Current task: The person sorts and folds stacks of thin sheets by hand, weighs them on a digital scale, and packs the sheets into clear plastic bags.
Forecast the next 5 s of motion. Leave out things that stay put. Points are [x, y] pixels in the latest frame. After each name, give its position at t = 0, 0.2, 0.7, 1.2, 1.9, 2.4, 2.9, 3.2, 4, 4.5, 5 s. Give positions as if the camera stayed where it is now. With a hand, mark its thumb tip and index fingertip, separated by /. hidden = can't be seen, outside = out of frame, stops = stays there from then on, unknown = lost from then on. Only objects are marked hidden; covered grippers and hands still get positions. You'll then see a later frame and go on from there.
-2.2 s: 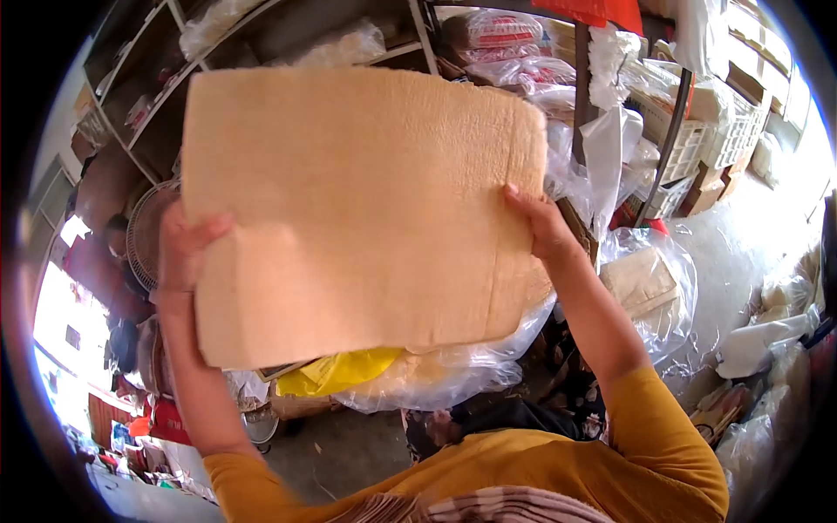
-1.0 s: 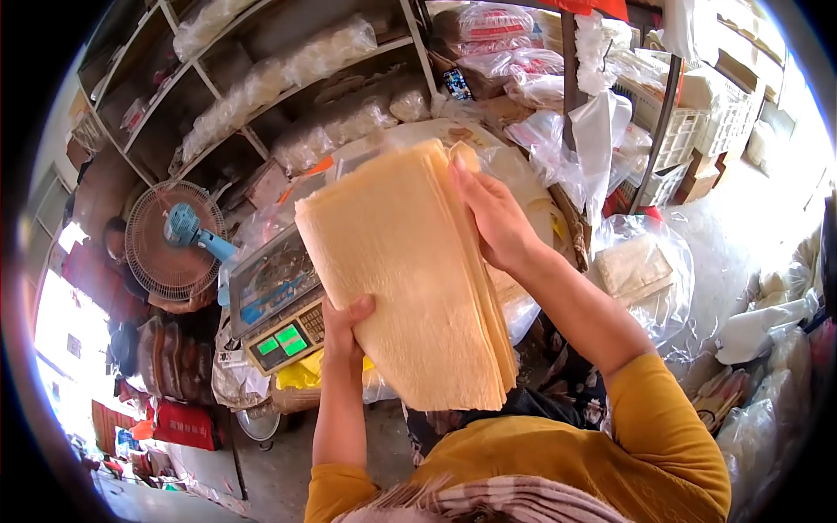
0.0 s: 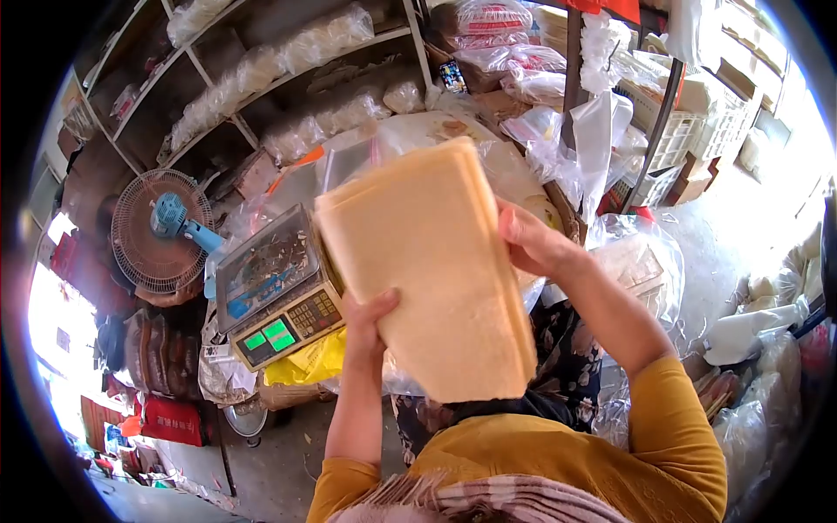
stack of thin tan sheets: [429, 268] [489, 267] [591, 312] [508, 327] [486, 294] [510, 295] [483, 260] [454, 210] [452, 214] stops
clear plastic bag: hidden [377, 235] [440, 229] [428, 218] [454, 227] [468, 227] [463, 206] [455, 209] [454, 221] [453, 235] [451, 244]
left hand: [396, 294]/[386, 258] [458, 288]/[441, 261] [444, 325]/[449, 289] [413, 277]/[414, 269] [461, 331]/[464, 317] [510, 283]/[483, 241] [493, 255]/[499, 248] [490, 259]/[497, 245] [449, 325]/[462, 334] [413, 322]/[421, 330] [394, 310]/[414, 323]
right hand: [498, 212]/[461, 188] [527, 211]/[521, 191] [619, 266]/[602, 247] [511, 269]/[501, 264] [542, 276]/[513, 276] [534, 348]/[527, 334] [512, 318]/[501, 308] [478, 252]/[477, 237] [459, 284]/[452, 278] [489, 305]/[494, 298] [416, 321]/[424, 316]

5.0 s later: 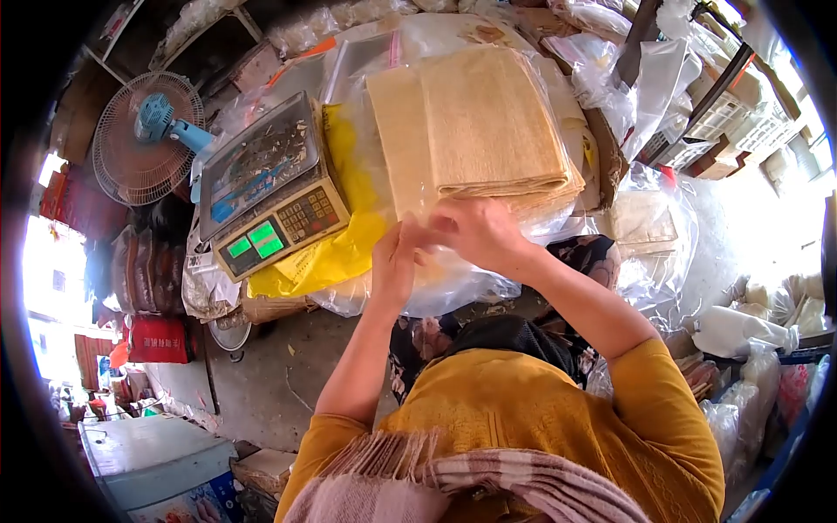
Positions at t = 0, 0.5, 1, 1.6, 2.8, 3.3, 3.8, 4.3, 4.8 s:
stack of thin tan sheets: [494, 124] [494, 124] [494, 124] [489, 122] [665, 223] [670, 241] [650, 210] stops
clear plastic bag: [489, 146] [490, 141] [498, 131] [489, 122] [666, 229] [673, 239] [652, 210] stops
stack of thin tan sheets: hidden hidden hidden hidden [470, 144] [470, 144] [470, 144] [466, 138] [459, 121]
left hand: [410, 217]/[429, 236] [418, 210]/[425, 232] [430, 216]/[458, 191] [422, 167]/[420, 186] [619, 280]/[624, 248] [695, 463]/[703, 496] [552, 490]/[600, 502] [472, 304]/[491, 280] [443, 240]/[450, 214]
right hand: [435, 234]/[446, 229] [498, 277]/[505, 269] [615, 224]/[604, 181] [569, 159]/[572, 165] [679, 296]/[671, 278] [689, 269]/[684, 268] [494, 228]/[486, 179] [466, 188]/[478, 178] [475, 153]/[475, 140]

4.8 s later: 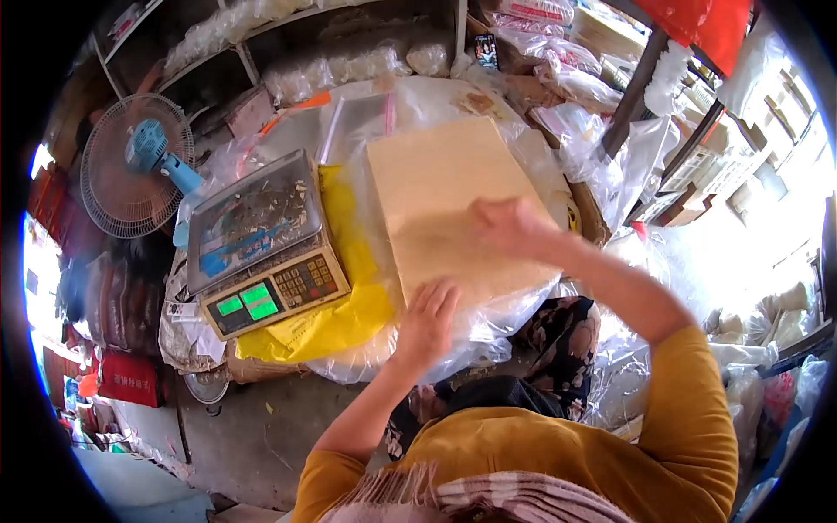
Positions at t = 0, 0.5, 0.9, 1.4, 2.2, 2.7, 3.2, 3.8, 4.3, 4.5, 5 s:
stack of thin tan sheets: [458, 196] [400, 33] [267, 215] [278, 218] stops
left hand: [449, 314]/[457, 290] [448, 316]/[452, 290] [451, 321]/[450, 291] [361, 353]/[363, 342] [362, 345]/[369, 335] [392, 339]/[403, 331] [405, 339]/[417, 330] [422, 309]/[426, 293] [439, 278]/[432, 275] [444, 280]/[434, 279] [420, 304]/[413, 296]
right hand: [483, 233]/[482, 221] outside [305, 219]/[279, 220] [340, 246]/[341, 246] [427, 307]/[434, 290] [431, 307]/[433, 298] [433, 315]/[436, 312] [461, 236]/[463, 246] [448, 263]/[445, 265] [444, 263]/[445, 265] [477, 211]/[473, 223]

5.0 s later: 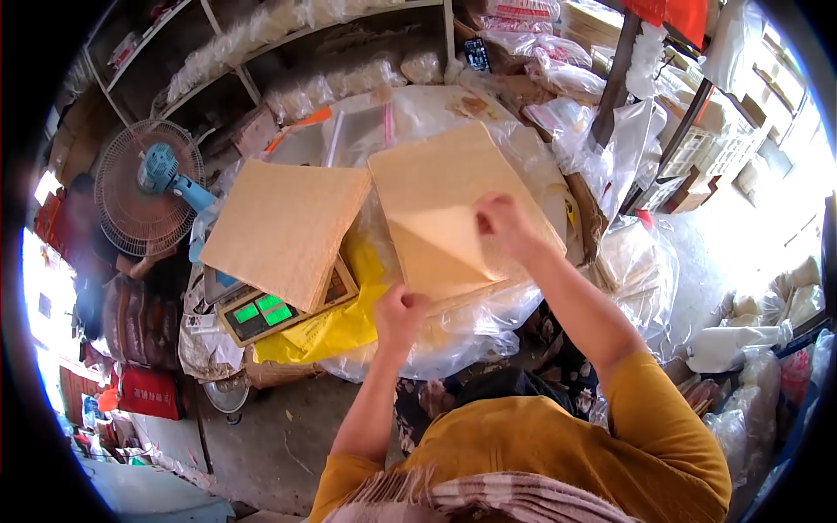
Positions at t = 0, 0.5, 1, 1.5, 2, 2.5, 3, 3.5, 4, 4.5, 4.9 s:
stack of thin tan sheets: [288, 230] [288, 230] [288, 230] [288, 230] [288, 230] [291, 230] [378, 228] [457, 220] [464, 212] stops
single thin tan sheet: [458, 207] [451, 193] [493, 145] [395, 167] [285, 224] hidden hidden hidden hidden hidden hidden
left hand: [422, 299]/[414, 291] [460, 272]/[431, 239] [436, 256]/[422, 233] [309, 163]/[309, 152] [206, 250]/[199, 248] [216, 254]/[208, 256] [281, 309]/[283, 291] [380, 256]/[388, 246] [417, 270]/[409, 255] [418, 272]/[411, 255] [407, 274]/[405, 257]
right hand: [470, 208]/[468, 219] [481, 214]/[478, 197] [552, 185]/[532, 160] [478, 196]/[441, 178] [322, 264]/[298, 252] [327, 232]/[332, 240] [435, 188]/[442, 189] [484, 239]/[487, 184] [427, 270]/[418, 254] [428, 260]/[424, 250] [420, 266]/[419, 231]

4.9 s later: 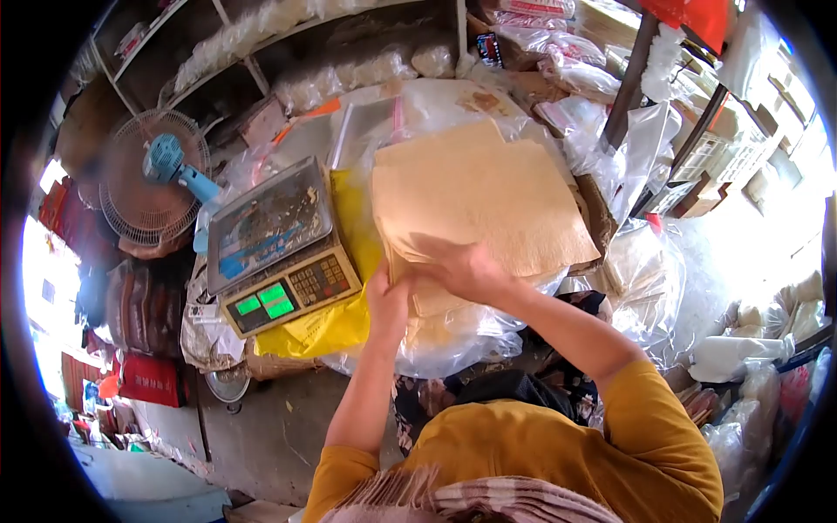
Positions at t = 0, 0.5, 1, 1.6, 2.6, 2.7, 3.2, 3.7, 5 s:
stack of thin tan sheets: [477, 209] [484, 200] [566, 54] [477, 221] [490, 200] [505, 196] [517, 131] [513, 122] [468, 203]
left hand: [410, 274]/[409, 256] [434, 250]/[407, 219] [470, 241]/[435, 212] [375, 217]/[395, 210] [369, 207]/[365, 186] [374, 210]/[371, 191] [391, 180]/[386, 170] [457, 162]/[442, 145] [386, 143]/[381, 143]
right hand: [424, 266]/[425, 230] [456, 182]/[468, 198] outside [451, 307]/[429, 272] [567, 169]/[559, 159] [567, 164]/[555, 163] [565, 157]/[563, 145] [489, 182]/[486, 135] [513, 187]/[512, 178]

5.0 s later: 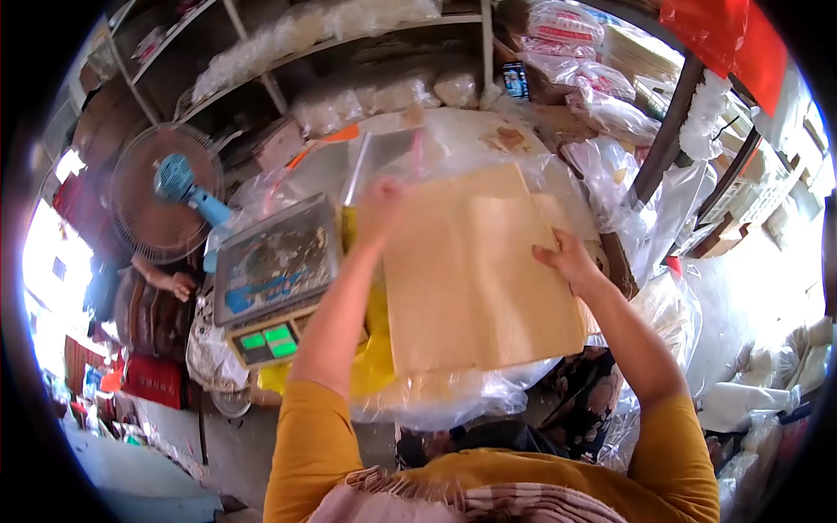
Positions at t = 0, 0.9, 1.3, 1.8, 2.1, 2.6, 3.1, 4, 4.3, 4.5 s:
stack of thin tan sheets: [481, 281] [474, 256] [487, 267] [514, 344] [514, 344] [514, 344] [514, 344] [510, 300] [541, 300] [553, 312]
clear plastic bag: [390, 160] [389, 157] [396, 123] [479, 242] [474, 275] [472, 292] [484, 288] [499, 271] [514, 239] [515, 229]
left hand: [400, 190]/[395, 188] [368, 174]/[361, 177] [353, 97]/[355, 97] [387, 292]/[401, 292] [378, 314]/[390, 313] [420, 382]/[430, 371] [419, 297]/[427, 277] [485, 264]/[491, 258] [500, 291]/[500, 274] [486, 296]/[487, 281]
right hand: [533, 250]/[533, 237] [535, 247]/[537, 231] [541, 244]/[550, 225] [570, 207]/[539, 211] [565, 239]/[542, 242] [540, 285]/[529, 293] [487, 327]/[476, 335] [552, 277]/[569, 263] [571, 280]/[577, 258] [580, 287]/[570, 262]

